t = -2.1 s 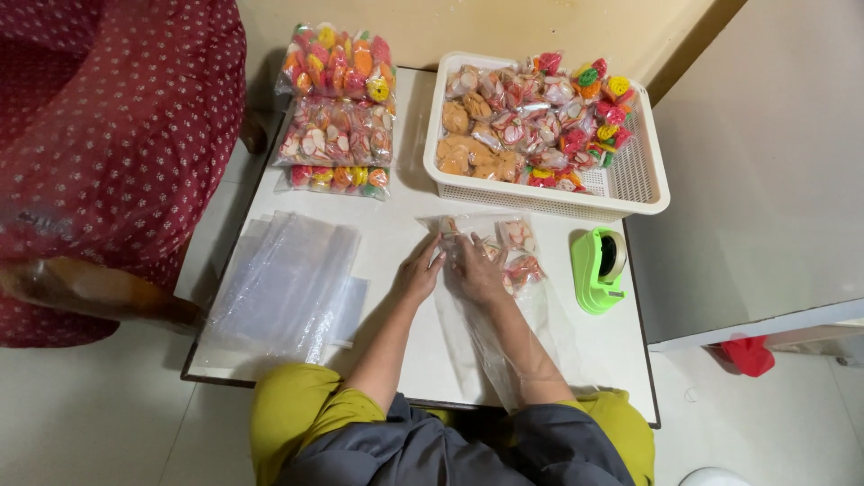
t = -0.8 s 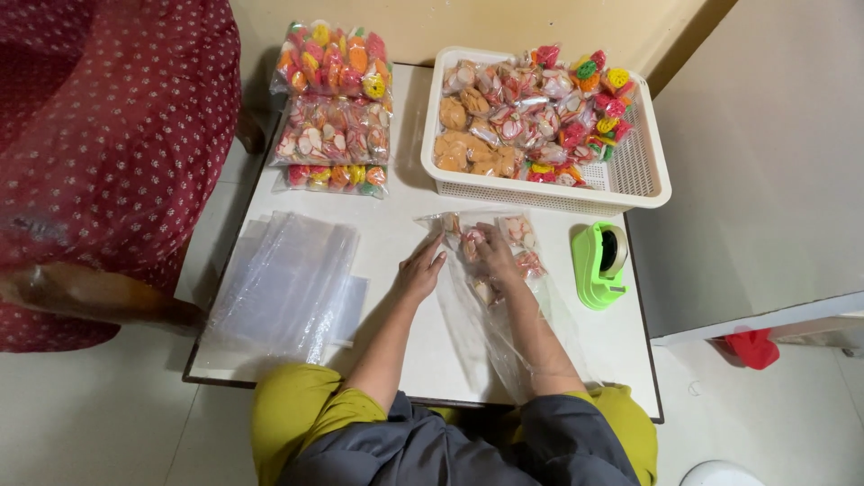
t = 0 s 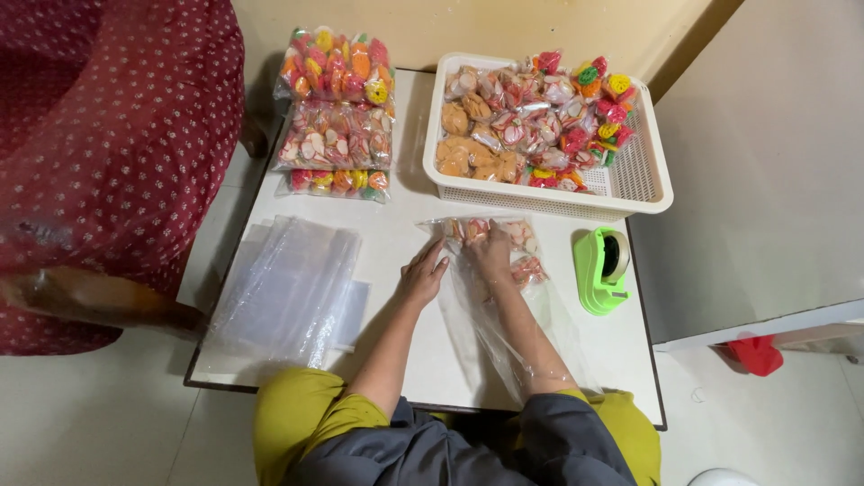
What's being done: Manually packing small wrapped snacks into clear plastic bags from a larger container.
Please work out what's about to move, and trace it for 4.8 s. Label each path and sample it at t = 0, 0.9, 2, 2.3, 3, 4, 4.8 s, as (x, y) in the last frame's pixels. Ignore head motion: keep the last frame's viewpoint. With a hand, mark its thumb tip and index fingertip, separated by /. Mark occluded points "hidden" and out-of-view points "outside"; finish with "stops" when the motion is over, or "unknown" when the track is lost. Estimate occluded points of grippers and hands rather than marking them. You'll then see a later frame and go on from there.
small red-and-white snack packet: (520, 236) (520, 236) (520, 236) (520, 236) (520, 236) (504, 231) (494, 218)
left hand: (448, 257)/(445, 238) (448, 263)/(439, 238) (448, 265)/(439, 248) (450, 271)/(446, 256) (455, 270)/(447, 259) (455, 271)/(447, 257) (451, 269)/(442, 246)
right hand: (467, 242)/(490, 221) (452, 242)/(480, 222) (463, 245)/(479, 228) (463, 250)/(472, 229) (469, 240)/(481, 224) (484, 198)/(493, 217) (493, 219)/(489, 218)

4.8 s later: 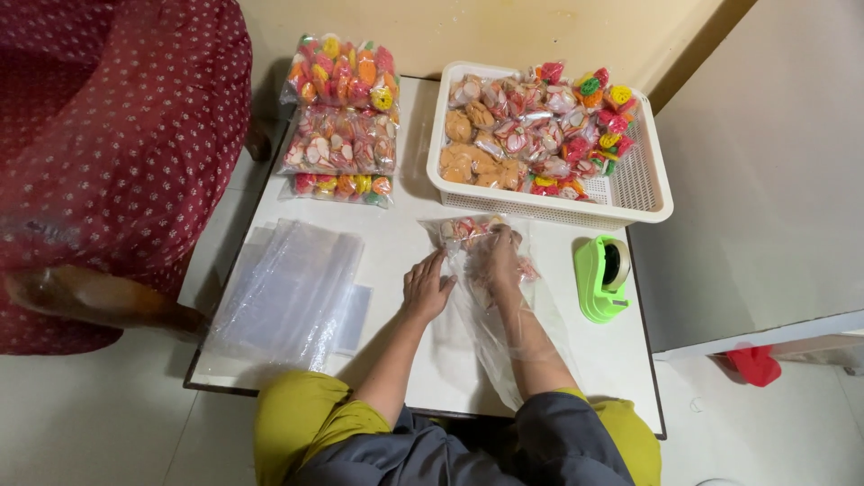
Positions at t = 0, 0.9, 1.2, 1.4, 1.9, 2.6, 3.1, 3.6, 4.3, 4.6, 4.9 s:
small red-and-white snack packet: (527, 271) (527, 271) (527, 271) (527, 271) (527, 271) (524, 259) (483, 289) stops
right hand: (495, 228)/(491, 226) (469, 253)/(503, 221) (474, 242)/(500, 224) (512, 223)/(494, 230) (494, 220)/(495, 221) (492, 228)/(500, 227) (485, 252)/(487, 232) (486, 248)/(502, 224) (483, 260)/(498, 245) (501, 252)/(515, 244) (496, 229)/(530, 227)

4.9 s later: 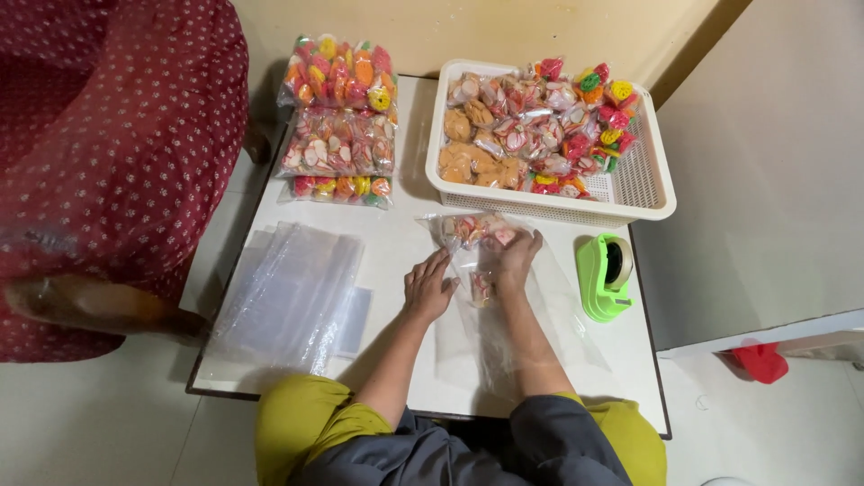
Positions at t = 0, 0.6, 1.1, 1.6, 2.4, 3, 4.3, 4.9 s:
clear plastic bag: (499, 302) (496, 299) (497, 298) (498, 297) (494, 300) (498, 303) (486, 309) (494, 321)
small red-and-white snack packet: (483, 289) (483, 289) (483, 289) (483, 289) (483, 289) (483, 289) (467, 316) (514, 302)
left hand: (458, 278)/(449, 257) (456, 278)/(447, 256) (454, 278)/(448, 256) (454, 278)/(446, 257) (454, 281)/(445, 259) (440, 281)/(434, 262) (446, 302)/(441, 286) (437, 299)/(432, 286)
right hand: (496, 228)/(529, 227) (491, 239)/(498, 234) (488, 236)/(497, 224) (491, 240)/(517, 224) (484, 254)/(506, 226) (504, 295)/(503, 276) (462, 326)/(479, 302) (501, 292)/(524, 283)

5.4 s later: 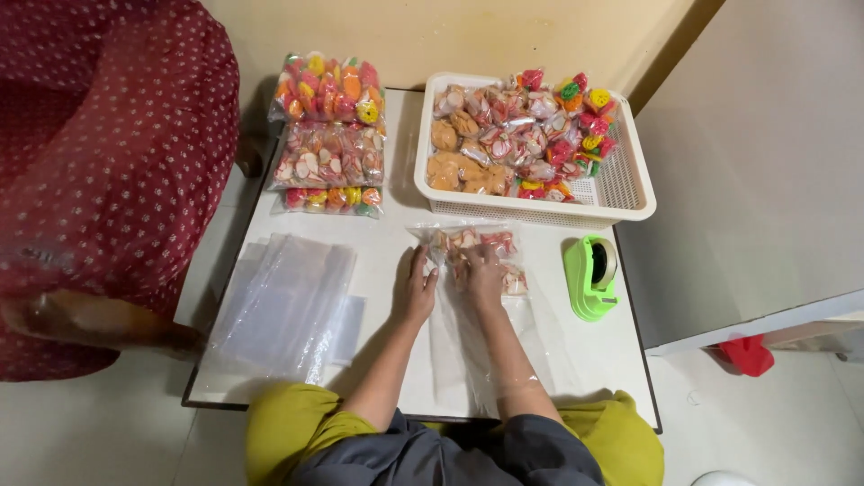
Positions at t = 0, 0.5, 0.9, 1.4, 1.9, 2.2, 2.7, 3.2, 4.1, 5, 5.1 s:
small red-and-white snack packet: (462, 271) (460, 277) (443, 282) stops
small red-and-white snack packet: (498, 243) (498, 243) (498, 243) (498, 243) (498, 243) (498, 243) (498, 243) (500, 245) (474, 233) stops
right hand: (461, 266)/(459, 254) (475, 275)/(475, 272) (478, 258)/(470, 255) (461, 270)/(467, 245) (468, 262)/(480, 252) (467, 248)/(477, 252) (459, 259)/(472, 255) (465, 259)/(475, 250) (449, 259)/(471, 239) (454, 258)/(494, 239) (453, 258)/(492, 239)

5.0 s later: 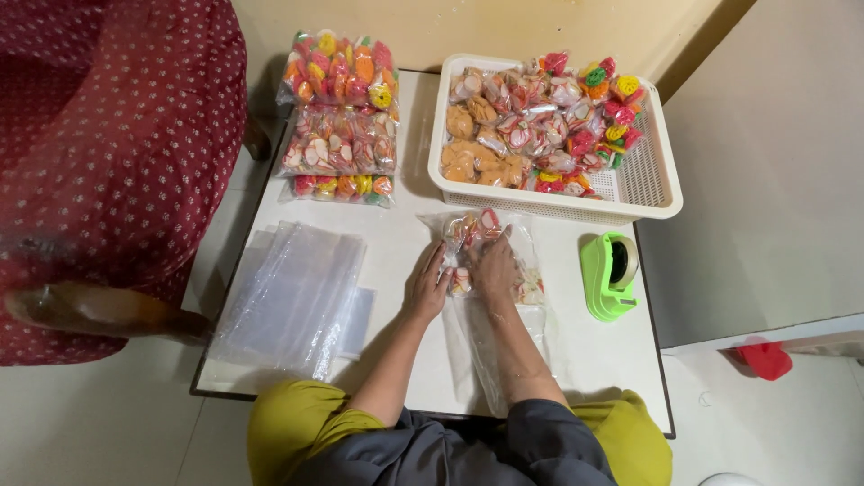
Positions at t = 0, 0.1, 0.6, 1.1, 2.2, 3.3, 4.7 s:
small red-and-white snack packet: (529, 286) (529, 286) (529, 286) (529, 286) (529, 278) (511, 229) (503, 226)
right hand: (467, 247)/(509, 229) (466, 247)/(507, 229) (473, 254)/(503, 232) (467, 249)/(497, 237) (498, 256)/(520, 248) (491, 233)/(519, 234) (484, 262)/(493, 237)

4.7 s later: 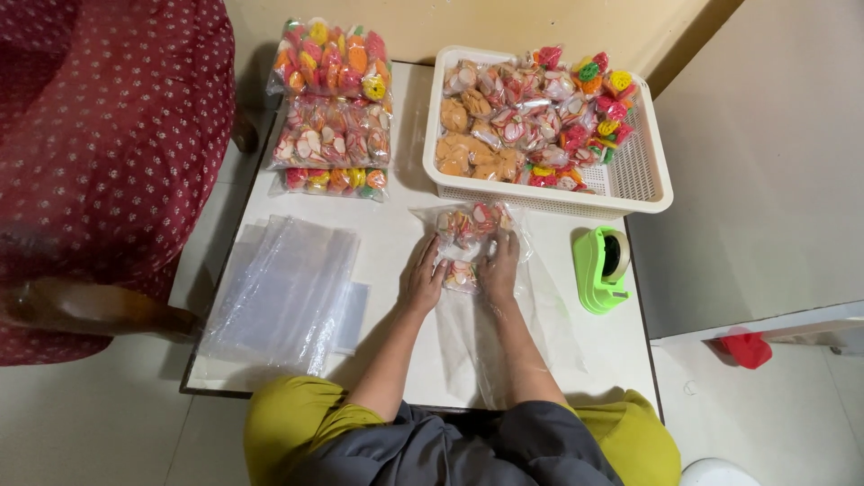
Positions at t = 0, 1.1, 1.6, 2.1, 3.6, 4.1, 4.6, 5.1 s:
small red-and-white snack packet: (459, 275) (459, 275) (459, 275) (459, 275) (514, 244) (519, 241) (519, 234) (521, 231)
right hand: (483, 258)/(492, 232) (489, 254)/(488, 240) (500, 241)/(513, 224) (495, 255)/(493, 249) (504, 257)/(530, 241) (504, 251)/(528, 247) (510, 257)/(526, 247) (496, 261)/(517, 242)

